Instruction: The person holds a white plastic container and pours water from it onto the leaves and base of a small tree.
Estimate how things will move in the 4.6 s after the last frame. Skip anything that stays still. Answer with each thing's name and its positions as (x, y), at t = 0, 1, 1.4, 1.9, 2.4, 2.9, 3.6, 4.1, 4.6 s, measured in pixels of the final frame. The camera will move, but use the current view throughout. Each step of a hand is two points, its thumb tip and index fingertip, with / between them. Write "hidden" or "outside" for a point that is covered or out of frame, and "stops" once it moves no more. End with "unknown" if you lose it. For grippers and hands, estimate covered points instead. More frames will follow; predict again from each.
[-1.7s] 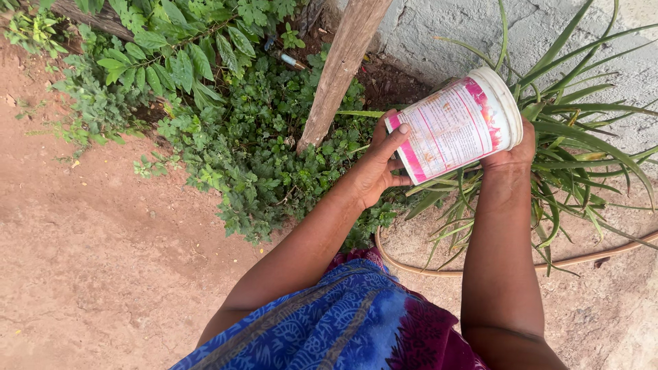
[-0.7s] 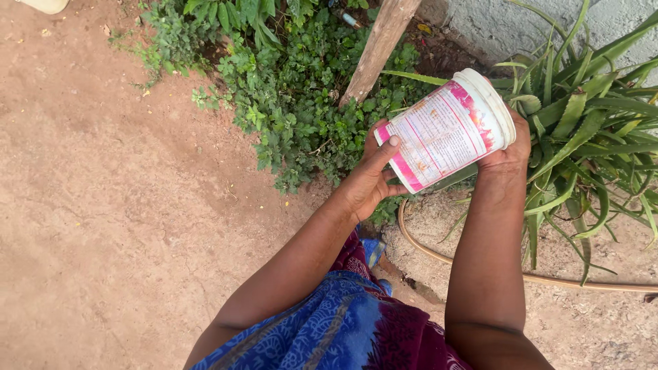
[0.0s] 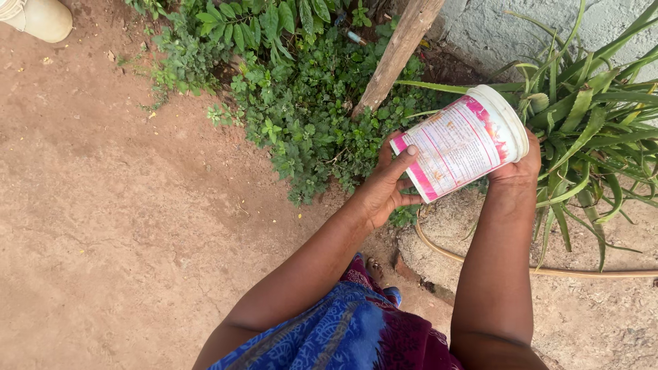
white plastic container with pink label: (460, 143) (473, 121) (471, 119) (464, 123) (469, 123) (451, 116) (388, 69) (352, 53) (323, 38)
left hand: (412, 149)/(391, 135) (421, 127)/(399, 111) (423, 133)/(403, 117) (428, 143)/(398, 127) (435, 145)/(403, 127) (411, 139)/(381, 124) (328, 81)/(321, 81) (274, 55)/(281, 58) (231, 34)/(253, 40)
right hand: (514, 120)/(497, 106) (535, 95)/(518, 79) (530, 91)/(511, 76) (515, 89)/(497, 76) (521, 86)/(502, 75) (500, 78)/(480, 66) (440, 32)/(419, 22) (415, 19)/(395, 7) (391, 6)/outside

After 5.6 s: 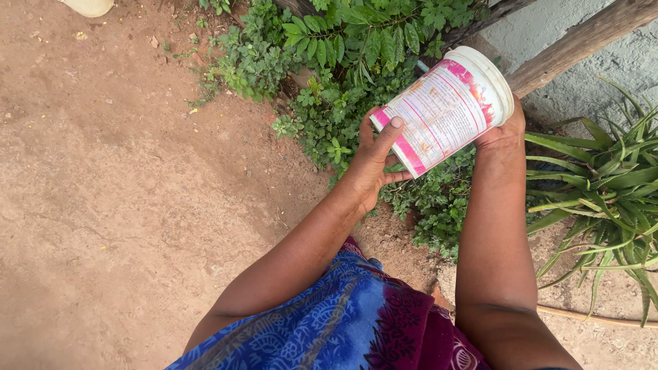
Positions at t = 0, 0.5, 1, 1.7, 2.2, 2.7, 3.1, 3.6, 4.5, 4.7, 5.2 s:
white plastic container with pink label: (442, 112) (438, 125) (442, 139) (447, 135) (440, 127) (438, 121) (451, 98) (459, 88) (455, 93) (456, 91) (443, 71)
left hand: (396, 123)/(375, 111) (405, 146)/(377, 131) (425, 167)/(386, 148) (417, 149)/(388, 129) (386, 129)/(379, 113) (386, 111)/(381, 101) (409, 91)/(394, 84) (425, 82)/(401, 75) (426, 89)/(394, 85) (423, 85)/(397, 81) (397, 55)/(381, 58)
right hand: (498, 81)/(481, 68) (480, 88)/(464, 79) (477, 101)/(461, 93) (491, 102)/(478, 92) (499, 105)/(486, 91) (496, 103)/(482, 91) (504, 80)/(490, 67) (509, 67)/(494, 52) (502, 70)/(487, 57) (503, 63)/(489, 50) (493, 49)/(474, 34)

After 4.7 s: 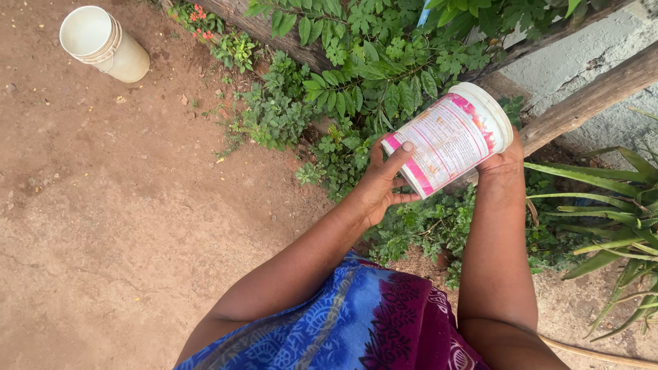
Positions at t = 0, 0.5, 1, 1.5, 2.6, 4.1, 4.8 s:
white plastic container with pink label: (447, 139) (432, 123) (418, 104) (407, 87) (388, 87) (514, 156) (561, 144)
left hand: (408, 146)/(388, 135) (381, 120)/(372, 115) (362, 95)/(359, 94) (349, 75)/(350, 81) (341, 93)/(372, 106) (483, 118)/(493, 119) (545, 104)/(555, 110)
right hand: (494, 107)/(478, 96) (480, 96)/(460, 84) (468, 77)/(452, 65) (464, 61)/(450, 52) (409, 82)/(426, 71) (552, 192)/(529, 168) (600, 157)/(575, 151)

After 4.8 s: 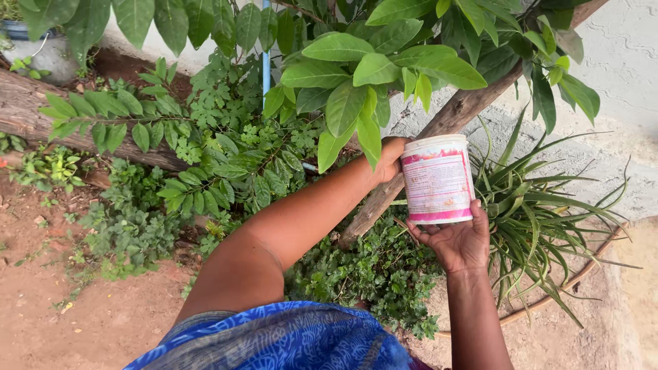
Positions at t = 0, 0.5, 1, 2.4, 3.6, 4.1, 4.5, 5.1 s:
white plastic container with pink label: (438, 179) (452, 172) (439, 176) (386, 215) (466, 288) (462, 276) (460, 281) (474, 285)
left hand: (414, 142)/(422, 145) (399, 128)/(406, 128) (401, 126)/(407, 126) (355, 171)/(357, 166) (436, 248)/(425, 231) (426, 235)/(420, 220) (424, 239)/(421, 223) (439, 239)/(436, 224)
right hand: (474, 202)/(452, 189) (484, 184)/(462, 178) (480, 179)/(449, 169) (427, 227)/(396, 213) (522, 322)/(484, 287) (521, 312)/(483, 278) (520, 318)/(482, 281) (534, 333)/(497, 286)

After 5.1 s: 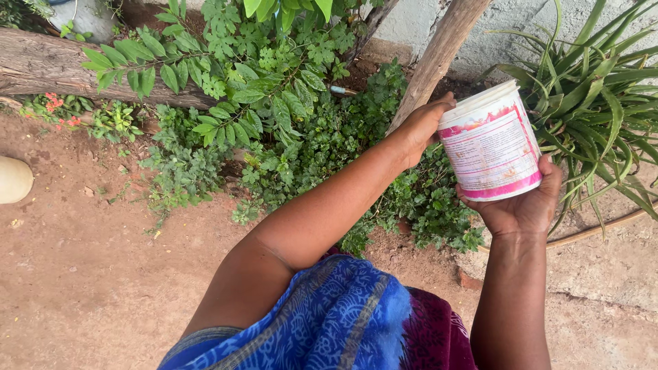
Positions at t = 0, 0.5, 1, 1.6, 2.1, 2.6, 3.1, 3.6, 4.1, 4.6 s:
white plastic container with pink label: (489, 142) (506, 142) (506, 142) (472, 133) (428, 127) (389, 130) (349, 131) (307, 129) (295, 133) (297, 122)
left hand: (450, 105)/(451, 95) (470, 96)/(484, 107) (471, 96)/(484, 110) (435, 90)/(447, 100) (388, 88)/(402, 97) (351, 93)/(367, 101) (313, 97)/(331, 104) (274, 97)/(292, 105) (261, 99)/(280, 102) (259, 91)/(279, 94)
right hand: (546, 159)/(512, 131) (569, 160)/(530, 131) (567, 161)/(531, 136) (532, 146)/(495, 125) (484, 133)/(449, 119) (436, 135)/(411, 124) (384, 130)/(367, 122) (328, 128)/(328, 124) (316, 132)/(312, 125) (321, 119)/(311, 113)

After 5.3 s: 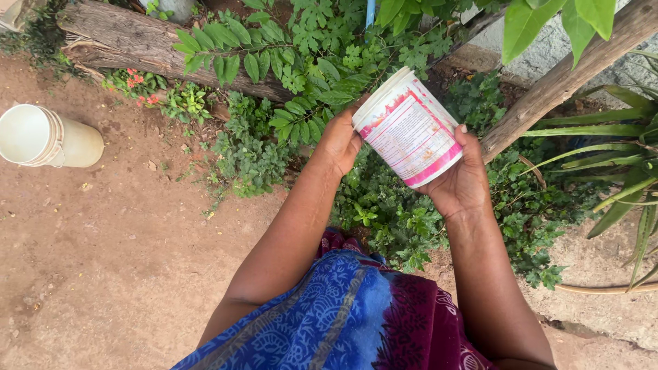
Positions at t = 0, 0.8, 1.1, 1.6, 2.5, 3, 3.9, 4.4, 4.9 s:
white plastic container with pink label: (408, 128) (385, 109) (380, 112) (356, 110) (347, 133) (377, 166) (470, 220) (490, 236) (481, 222)
left hand: (362, 99)/(374, 101) (357, 72)/(372, 83) (359, 73)/(374, 88) (333, 71)/(349, 79) (323, 94)/(339, 99) (349, 120)/(368, 129) (441, 166)/(452, 180) (460, 183)/(472, 195) (452, 172)/(464, 183)
right hand: (463, 128)/(433, 121) (418, 108)/(402, 103) (405, 113)/(394, 107) (380, 112)/(372, 108) (370, 136)/(362, 128) (411, 183)/(395, 163) (528, 257)/(494, 219) (549, 274)/(517, 238) (541, 257)/(511, 224)

